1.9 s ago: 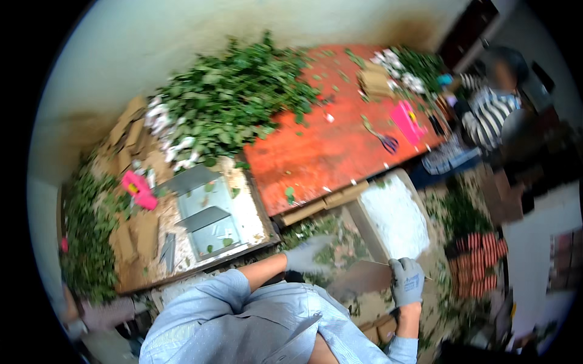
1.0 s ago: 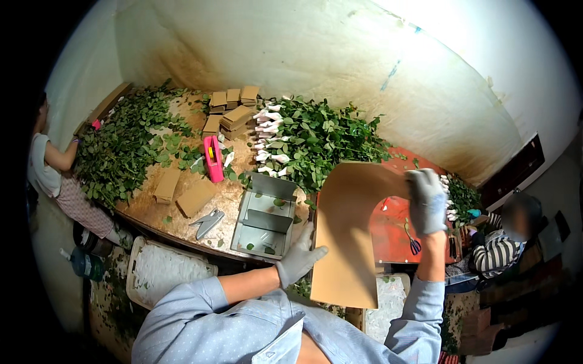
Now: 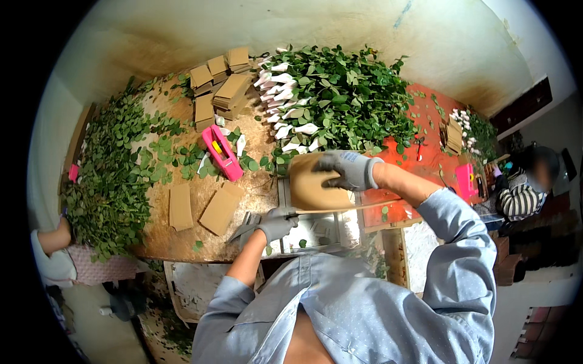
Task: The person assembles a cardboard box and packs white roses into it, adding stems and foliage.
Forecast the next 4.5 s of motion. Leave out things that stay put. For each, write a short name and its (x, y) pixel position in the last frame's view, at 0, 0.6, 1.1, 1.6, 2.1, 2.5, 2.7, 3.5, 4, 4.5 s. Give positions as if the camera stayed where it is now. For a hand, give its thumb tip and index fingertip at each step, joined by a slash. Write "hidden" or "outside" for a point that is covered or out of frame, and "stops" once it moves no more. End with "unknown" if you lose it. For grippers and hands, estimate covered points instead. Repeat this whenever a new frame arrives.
large corrugated cardboard sheet: (317, 187) (305, 202) (299, 203) (302, 194) (307, 196) (309, 200) (310, 201) (309, 206) (312, 202) (315, 205)
left hand: (295, 222)/(301, 216) (282, 236)/(284, 230) (284, 236)/(282, 231) (268, 230)/(274, 225) (277, 192)/(281, 186) (315, 233)/(312, 225) (313, 232)/(312, 226) (325, 236)/(321, 230) (319, 201)/(324, 183) (309, 188)/(310, 179)
right hand: (324, 187)/(315, 170) (315, 207)/(308, 202) (316, 220)/(304, 212) (303, 216)/(291, 202) (304, 214)/(292, 200) (300, 214)/(289, 201) (299, 214)/(289, 200) (298, 223)/(286, 205) (296, 217)/(289, 210) (297, 217)/(295, 211)

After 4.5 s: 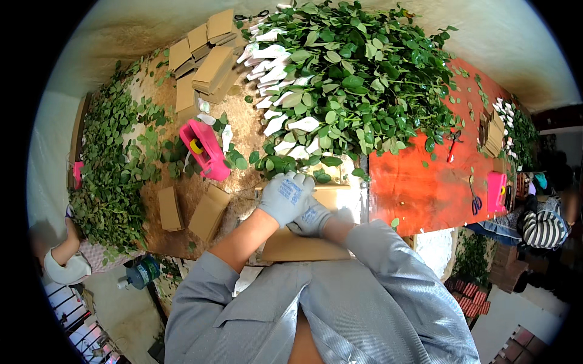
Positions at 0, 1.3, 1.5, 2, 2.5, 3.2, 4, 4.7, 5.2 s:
large corrugated cardboard sheet: (310, 214) (303, 195) (304, 195) (309, 196) (306, 198) (302, 202) stops
small cardboard piece: (169, 208) (169, 208) (169, 208) (285, 210) (300, 208) (293, 205) (294, 203) (287, 204) (291, 208)
left hand: (303, 197)/(305, 186) (223, 225)/(195, 198) (209, 215)/(170, 197) (283, 219)/(285, 211) (267, 234)/(279, 220) (264, 231)/(272, 221) (285, 226)/(285, 211) (280, 227)/(276, 220) (279, 227)/(284, 208)
right hand: (290, 223)/(289, 213) (292, 222)/(284, 203) (292, 223)/(283, 202) (298, 221)/(287, 198) (300, 204)/(303, 210) (297, 206)/(302, 205) (293, 199)/(295, 184) (281, 225)/(285, 206) (289, 252)/(289, 235)

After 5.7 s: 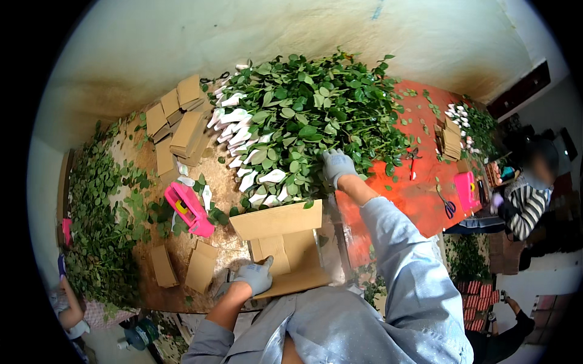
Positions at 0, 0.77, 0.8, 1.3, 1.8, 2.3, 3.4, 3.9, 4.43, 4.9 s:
leafy rose stem: (332, 168) (335, 125) (331, 131) (313, 253) (319, 245) (318, 250) (325, 258) (328, 265) (331, 261) (319, 274)
leafy rose stem: hidden hidden hidden hidden hidden hidden hidden (329, 163) (344, 150) (334, 224)
white bud sleeve: (274, 177) (264, 115) (258, 121) (244, 261) (263, 253) (273, 278) hidden (220, 261) stops
white bud sleeve: hidden (285, 190) (285, 190) (285, 190) (285, 190) (285, 190) (285, 190) (285, 190) (295, 166) (264, 251)
left hand: (267, 275)/(268, 259) (269, 275)/(268, 258) (269, 274)/(269, 258) (270, 272)/(267, 263) (271, 277)/(266, 264) (264, 279)/(261, 273) (281, 298)/(282, 278) (278, 295)/(280, 279) stops
right hand: (323, 164)/(324, 157) (342, 135)/(341, 125) (340, 138)/(339, 128) (317, 257)/(311, 249) (296, 258)/(287, 246) (288, 273)/(281, 269) (283, 273)/(278, 268) (311, 161)/(306, 150) (330, 154)/(324, 148) (316, 238)/(314, 228)

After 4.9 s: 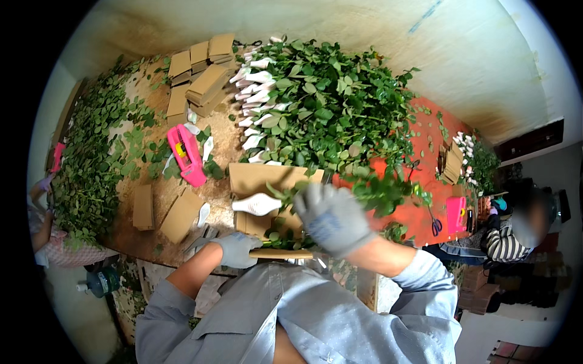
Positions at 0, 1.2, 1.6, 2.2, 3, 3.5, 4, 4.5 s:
leafy rose stem: (305, 243) (308, 227) (301, 230) (288, 231) stops
leafy rose stem: (332, 197) (317, 225) (317, 228) (317, 227) (316, 220) (328, 213) stops
white bud sleeve: (257, 205) (254, 230) (250, 233) (256, 233) (216, 219) stops
left hand: (255, 259)/(259, 246) (255, 264)/(260, 248) (257, 266)/(260, 250) (242, 235)/(241, 231) (252, 234)/(249, 229) (278, 223)/(277, 211) (280, 218)/(280, 210) (280, 221)/(282, 213)
right hand: (312, 206)/(312, 196) (272, 230)/(271, 223) (268, 233)/(259, 226) (271, 231)/(259, 222) (271, 228)/(265, 215) (290, 218)/(288, 201) (288, 220)/(290, 207) (286, 218)/(291, 211)

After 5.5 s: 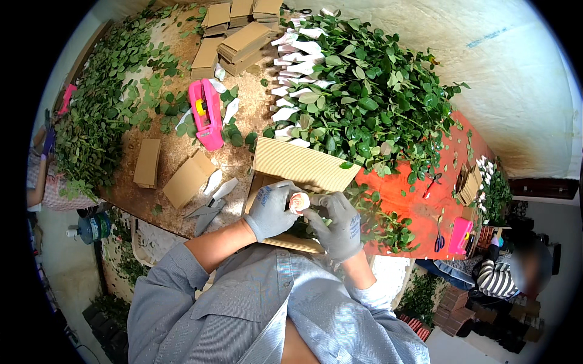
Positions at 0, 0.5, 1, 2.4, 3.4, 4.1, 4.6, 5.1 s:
leafy rose stem: (302, 231) (302, 231) (302, 231) (302, 231) (302, 231) (318, 227) (320, 236) (300, 233)
leafy rose stem: (353, 214) (355, 215) (352, 213) (328, 216) (327, 220) (331, 218) (321, 228) (300, 224)
left hand: (299, 210)/(302, 198) (304, 210)/(302, 199) (299, 210)/(297, 199) (244, 218)/(247, 213) (246, 229)/(245, 229) (254, 226)/(260, 221) (255, 222)/(262, 213) (246, 222)/(253, 222)
right hand: (308, 211)/(316, 202) (316, 209)/(318, 210) (314, 199)/(312, 203) (279, 212)/(270, 201) (264, 226)/(265, 204) (289, 216)/(291, 202) (333, 229)/(334, 225) (335, 131)/(335, 127)

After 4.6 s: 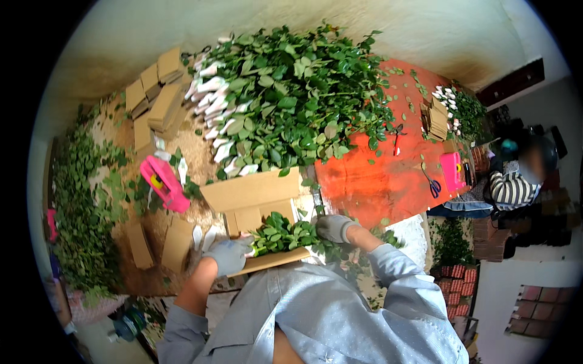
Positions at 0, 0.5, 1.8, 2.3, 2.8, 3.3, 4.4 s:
leafy rose stem: (305, 241) (284, 248) (286, 241) (289, 244) (285, 246) (286, 249) (296, 246)
leafy rose stem: (310, 233) (288, 238) (289, 231) (290, 234) (302, 230) stops
leafy rose stem: hidden (284, 145) (294, 220) (297, 216) (303, 215) (304, 217) (308, 217)
left hand: (246, 255)/(249, 245) (239, 259)/(246, 256) (243, 254)/(250, 248) (242, 259)/(252, 254) (243, 260)/(251, 257) (238, 236)/(235, 229) (247, 255)/(249, 244)
right hand: (318, 228)/(319, 225) (276, 143)/(275, 138) (299, 221)/(295, 215) (298, 219)/(298, 218) (257, 229)/(250, 221) (259, 228)/(248, 220) (286, 224)/(287, 212)

